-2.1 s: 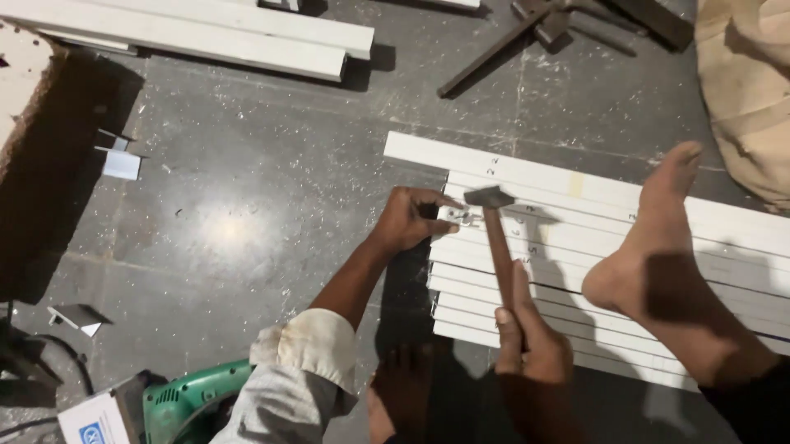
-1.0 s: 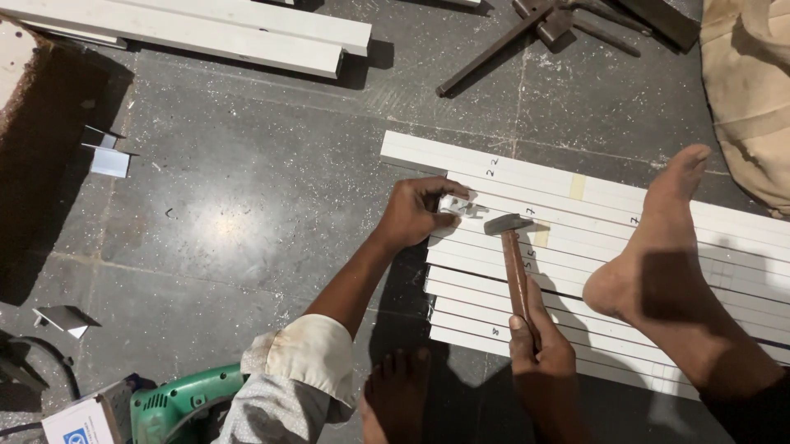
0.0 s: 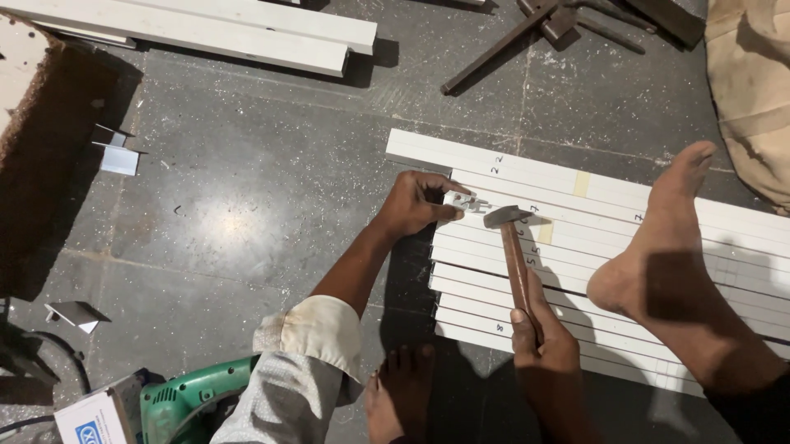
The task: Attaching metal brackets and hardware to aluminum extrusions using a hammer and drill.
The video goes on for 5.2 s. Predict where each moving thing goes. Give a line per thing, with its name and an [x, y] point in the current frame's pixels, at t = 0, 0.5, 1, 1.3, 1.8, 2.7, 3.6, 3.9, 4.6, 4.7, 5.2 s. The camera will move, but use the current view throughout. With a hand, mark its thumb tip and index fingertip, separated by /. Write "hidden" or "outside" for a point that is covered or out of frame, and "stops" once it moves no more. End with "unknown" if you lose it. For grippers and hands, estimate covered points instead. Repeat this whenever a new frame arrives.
wooden-handled hammer: [517, 276] [512, 259] [523, 275] [519, 272] [522, 275] [525, 263] [529, 267] [525, 269] [522, 269] [519, 270] [513, 268]
small white bracket with screws: [462, 202] [464, 206] [455, 197] [462, 197] [462, 196] [462, 201] [462, 197] [465, 180] [471, 191] stops
left hand: [459, 214]/[466, 196] [460, 218]/[466, 197] [460, 213]/[461, 189] [464, 204]/[466, 181] [463, 207]/[467, 186] [462, 212]/[469, 192] [464, 210]/[466, 190] [465, 189]/[464, 168] [466, 197]/[474, 178] stops

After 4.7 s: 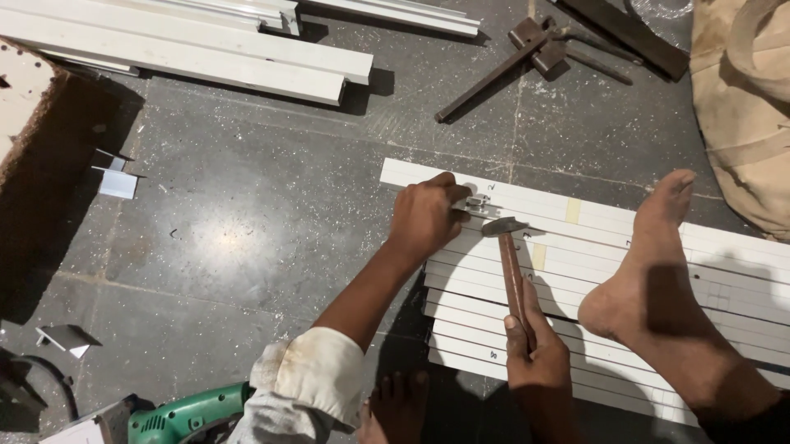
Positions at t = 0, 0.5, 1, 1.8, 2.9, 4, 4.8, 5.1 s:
wooden-handled hammer: [513, 284] [508, 282] [507, 285] [510, 283] [517, 265] [508, 277] [495, 271] [495, 269]
small white bracket with screws: [470, 203] [471, 202] [466, 202] [465, 201] [462, 201] [388, 168] [398, 202] [388, 199]
left hand: [460, 214]/[468, 193] [463, 211]/[467, 195] [461, 215]/[466, 192] [469, 213]/[471, 191] [463, 215]/[466, 196] [407, 185]/[402, 164] [405, 212]/[401, 189] [399, 212]/[394, 187]
right hand: [507, 316]/[526, 283] [501, 316]/[520, 280] [500, 317]/[519, 282] [499, 315]/[523, 282] [510, 300]/[532, 264] [504, 316]/[521, 277] [493, 302]/[512, 264] [494, 304]/[513, 266]

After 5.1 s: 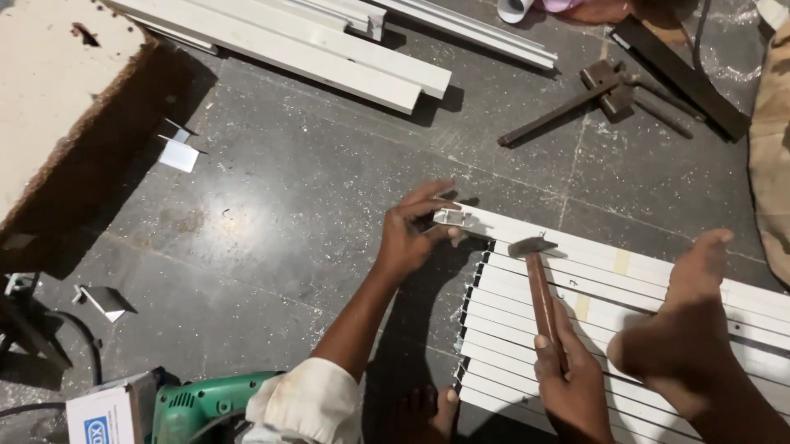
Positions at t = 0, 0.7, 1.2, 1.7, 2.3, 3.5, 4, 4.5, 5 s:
wooden-handled hammer: [542, 303] [539, 297] [536, 296] [528, 297] [517, 277] [504, 285] stops
small white bracket with screws: [451, 218] [454, 215] [454, 215] [456, 216] [461, 216] [455, 201] [454, 210] stops
left hand: [460, 233]/[459, 208] [455, 234]/[454, 207] [458, 227]/[450, 207] [457, 223]/[452, 206] [456, 227]/[452, 208] [452, 213]/[448, 193] [445, 220]/[449, 199] [460, 223]/[461, 196] [457, 222]/[460, 203]
right hand: [539, 338]/[559, 304] [531, 327]/[553, 298] [528, 327]/[552, 293] [523, 330]/[544, 299] [505, 314]/[527, 279] [498, 315]/[519, 285] [498, 313]/[520, 284] [497, 318]/[520, 287] [496, 321]/[520, 289]

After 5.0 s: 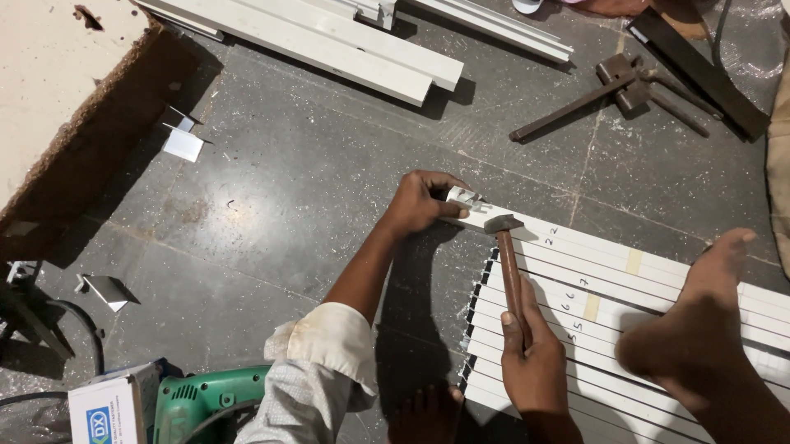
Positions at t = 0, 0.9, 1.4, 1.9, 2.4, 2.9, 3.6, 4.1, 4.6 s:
wooden-handled hammer: [511, 280] [520, 253] [505, 271] [555, 358] outside outside stops
small white bracket with screws: [463, 197] [463, 197] [456, 208] [396, 188] [418, 239] stops
pair of white extrusions marked 8: [630, 433] [630, 433] [630, 433] [630, 433] [630, 433] [630, 433] [630, 433] [630, 433] outside
left hand: [462, 212]/[465, 193] [460, 212]/[463, 196] [457, 217]/[460, 197] [404, 194]/[391, 184] [496, 324]/[477, 284] unknown
right hand: [501, 311]/[525, 279] [510, 289]/[536, 249] [503, 313]/[523, 270] [592, 443]/[597, 411] outside outside outside outside outside

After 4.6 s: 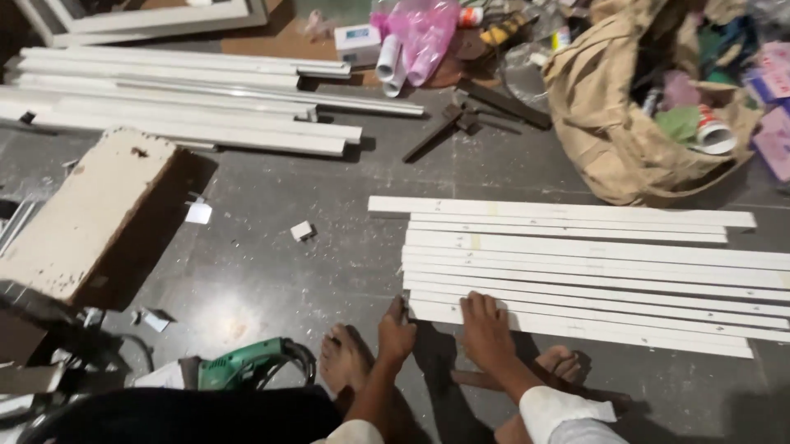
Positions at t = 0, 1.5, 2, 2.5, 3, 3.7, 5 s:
pair of white extrusions marked 8: [586, 329] [573, 333] [555, 325] stops
pair of white extrusions marked 4: [590, 311] [590, 311] [590, 311] [590, 311] [571, 308] [570, 311] [549, 305]
bunch of white extrusions marked 5: [592, 285] [592, 285] [592, 285] [592, 285] [592, 285] [592, 285] [578, 294]
left hand: [409, 322]/[398, 296] [416, 331]/[404, 306] [408, 322]/[399, 298] [417, 317]/[398, 314] [414, 310]/[396, 294] [417, 301]/[394, 297] [415, 299]/[396, 264]
right hand: [468, 338]/[463, 302] [454, 345]/[457, 308] [458, 330]/[452, 306] [448, 339]/[449, 312] [460, 330]/[462, 314] [470, 310]/[477, 298] [474, 308]/[482, 274]

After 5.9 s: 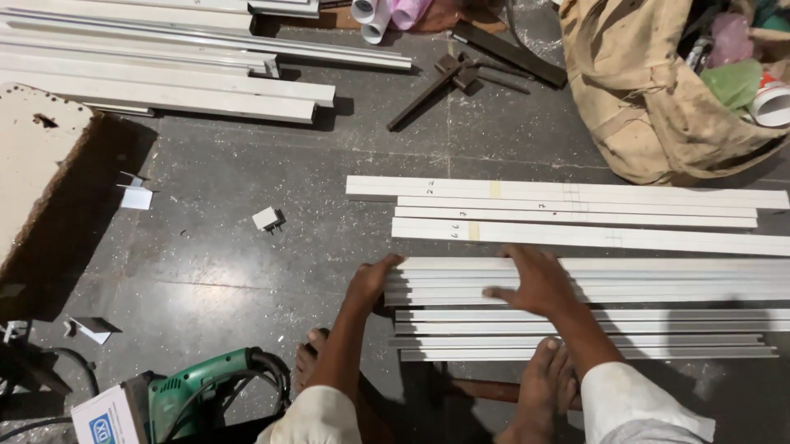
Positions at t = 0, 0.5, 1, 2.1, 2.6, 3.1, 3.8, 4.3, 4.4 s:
bunch of white extrusions marked 5: [596, 280] [600, 289] [594, 310] stops
bunch of white extrusions marked 6 and 7: [592, 227] [592, 227] [589, 228] [588, 247] [592, 265] stops
pair of white extrusions marked 2: [570, 192] [570, 192] [570, 192] [570, 192] [569, 196] [602, 211] [620, 231] stops
left hand: [400, 256]/[396, 268] [404, 250]/[386, 269] [410, 247]/[401, 204] [408, 219]/[406, 251] [371, 211]/[360, 188] [401, 197]/[387, 206] [393, 227]/[396, 214] [388, 293]/[393, 273] [395, 288]/[399, 269]
right hand: [486, 294]/[501, 257] [488, 319]/[505, 260] [501, 275]/[515, 239] [516, 243]/[525, 221] [519, 231]/[525, 203] [555, 218]/[560, 204] [483, 324]/[486, 258] [515, 383]/[485, 307] [520, 378]/[494, 302]

